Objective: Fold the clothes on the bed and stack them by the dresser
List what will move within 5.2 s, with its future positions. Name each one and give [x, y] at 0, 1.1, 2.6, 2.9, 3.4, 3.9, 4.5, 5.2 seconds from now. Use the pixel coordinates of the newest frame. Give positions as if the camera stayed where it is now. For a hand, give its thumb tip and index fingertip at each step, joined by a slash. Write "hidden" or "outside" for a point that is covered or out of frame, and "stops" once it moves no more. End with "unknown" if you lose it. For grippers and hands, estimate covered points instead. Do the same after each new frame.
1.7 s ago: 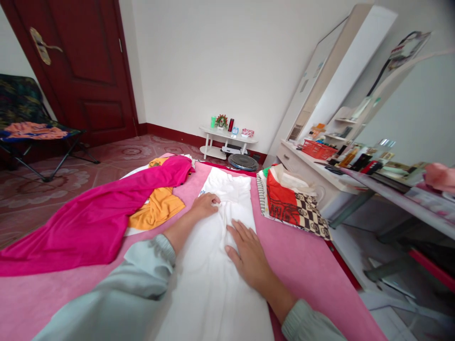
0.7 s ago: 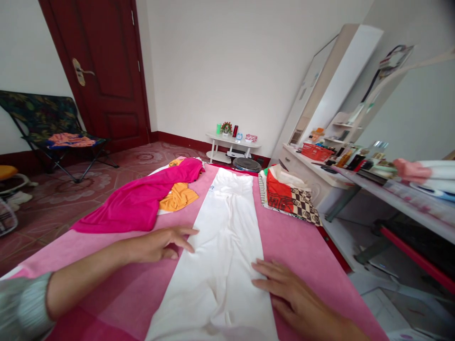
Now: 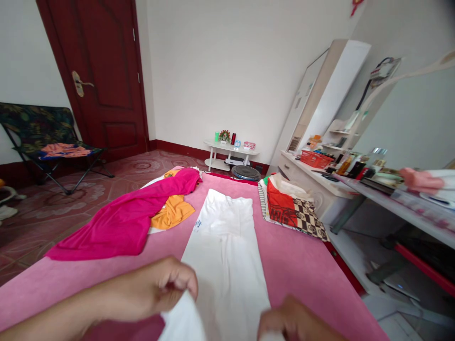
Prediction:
white T-shirt with blue logo: [227, 265] [227, 234] [229, 225] [230, 223] [226, 236] [224, 236] [225, 236] [227, 237]
left hand: [194, 292]/[195, 299] [205, 221]/[207, 218] [234, 250]/[229, 227] [235, 241]/[230, 223] [233, 210]/[233, 202] [211, 198]/[207, 197] [227, 203]/[229, 203] [227, 208]/[229, 206]
right hand: [260, 294]/[258, 306] [250, 227]/[247, 225] [240, 237]/[239, 225] [239, 233]/[238, 225] [237, 210]/[232, 205] [238, 210]/[233, 206] [237, 208]/[237, 194] [243, 208]/[241, 202]

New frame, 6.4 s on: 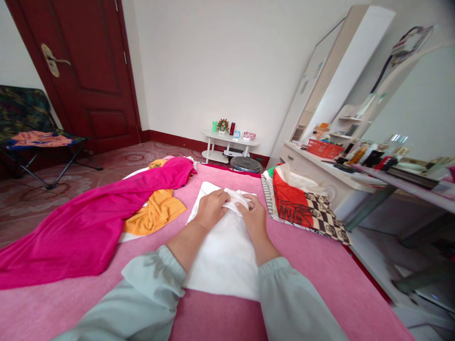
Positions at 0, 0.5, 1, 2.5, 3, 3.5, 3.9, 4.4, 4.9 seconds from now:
left hand: [224, 207]/[229, 203] [230, 213]/[236, 210] [212, 189]/[212, 185] [211, 187]/[205, 180] [242, 216]/[244, 207] [242, 217]/[243, 208] [241, 217]/[242, 206] stops
right hand: [239, 203]/[242, 197] [256, 196]/[254, 201] [241, 201]/[240, 199] [259, 202]/[258, 198] [261, 204]/[258, 199] unknown

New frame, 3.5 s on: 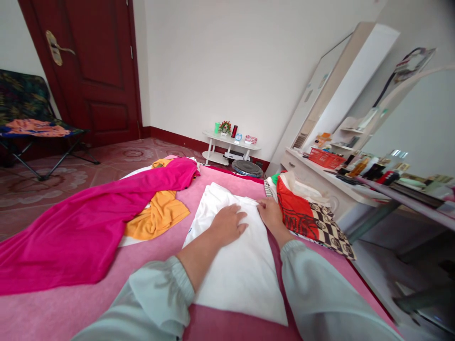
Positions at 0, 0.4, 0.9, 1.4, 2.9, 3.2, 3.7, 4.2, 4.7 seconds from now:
white T-shirt with blue logo: [235, 254] [236, 255] [236, 256] [238, 254] [234, 254] [236, 254] [234, 243] [234, 242] [232, 232]
left hand: [248, 225]/[248, 215] [247, 224]/[247, 213] [246, 224]/[247, 213] [246, 223]/[246, 211] [235, 212]/[225, 199] [233, 210]/[223, 198] [230, 217]/[218, 202] [218, 240]/[212, 222] [242, 258]/[236, 231]

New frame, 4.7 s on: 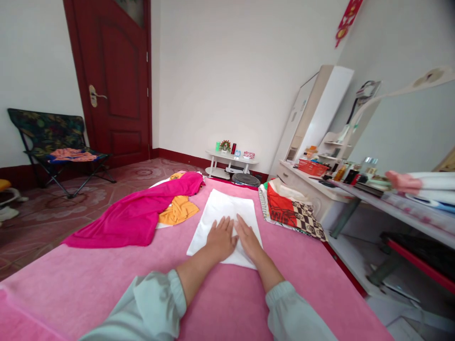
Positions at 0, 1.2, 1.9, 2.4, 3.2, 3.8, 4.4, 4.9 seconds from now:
white T-shirt with blue logo: [230, 220] [227, 231] [229, 231] [228, 232] [236, 236] stops
left hand: [237, 235]/[234, 220] [229, 210]/[219, 201] [217, 197]/[209, 191] [222, 198]/[225, 194] [237, 211]/[237, 207] stops
right hand: [237, 223]/[238, 215] [236, 232]/[235, 220] [236, 232]/[236, 220] [236, 232]/[236, 220] [250, 217]/[252, 213] [248, 215]/[241, 212] [250, 205]/[245, 205] [255, 196]/[253, 198]

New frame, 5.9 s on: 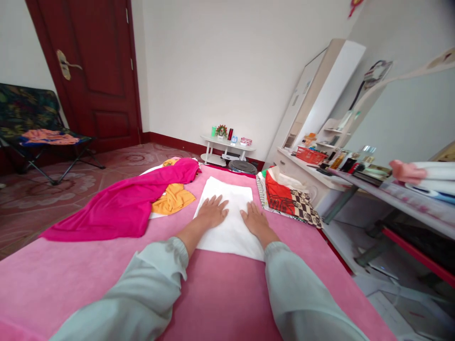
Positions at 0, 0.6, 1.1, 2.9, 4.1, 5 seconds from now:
white T-shirt with blue logo: [230, 220] [227, 212] [223, 217] [228, 225] [236, 237] [235, 237]
left hand: [228, 210]/[229, 201] [221, 216]/[220, 207] unknown
right hand: [243, 211]/[250, 204] [231, 228]/[232, 211] [231, 227]/[231, 214] [255, 202]/[258, 196] [244, 224]/[247, 211] [246, 209]/[253, 201]

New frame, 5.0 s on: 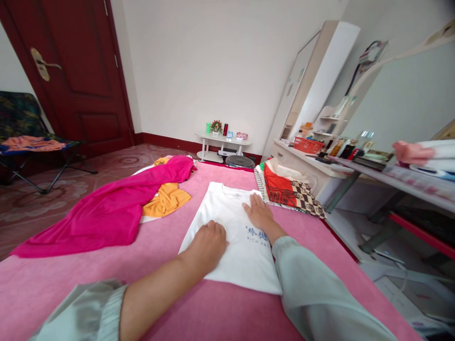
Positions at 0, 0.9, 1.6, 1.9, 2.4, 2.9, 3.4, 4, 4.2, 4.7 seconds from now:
white T-shirt with blue logo: [235, 235] [230, 242] [227, 244] [227, 246] [228, 246] [229, 243] [230, 235] [232, 234] [231, 235] [240, 234]
left hand: [227, 241]/[221, 234] [231, 199]/[222, 184] [221, 191]/[219, 183] [221, 191]/[221, 184] [225, 194]/[221, 185] [226, 195]/[220, 186] [218, 208]/[212, 197] [203, 211]/[203, 208] [205, 213]/[193, 217] [223, 221]/[225, 220]

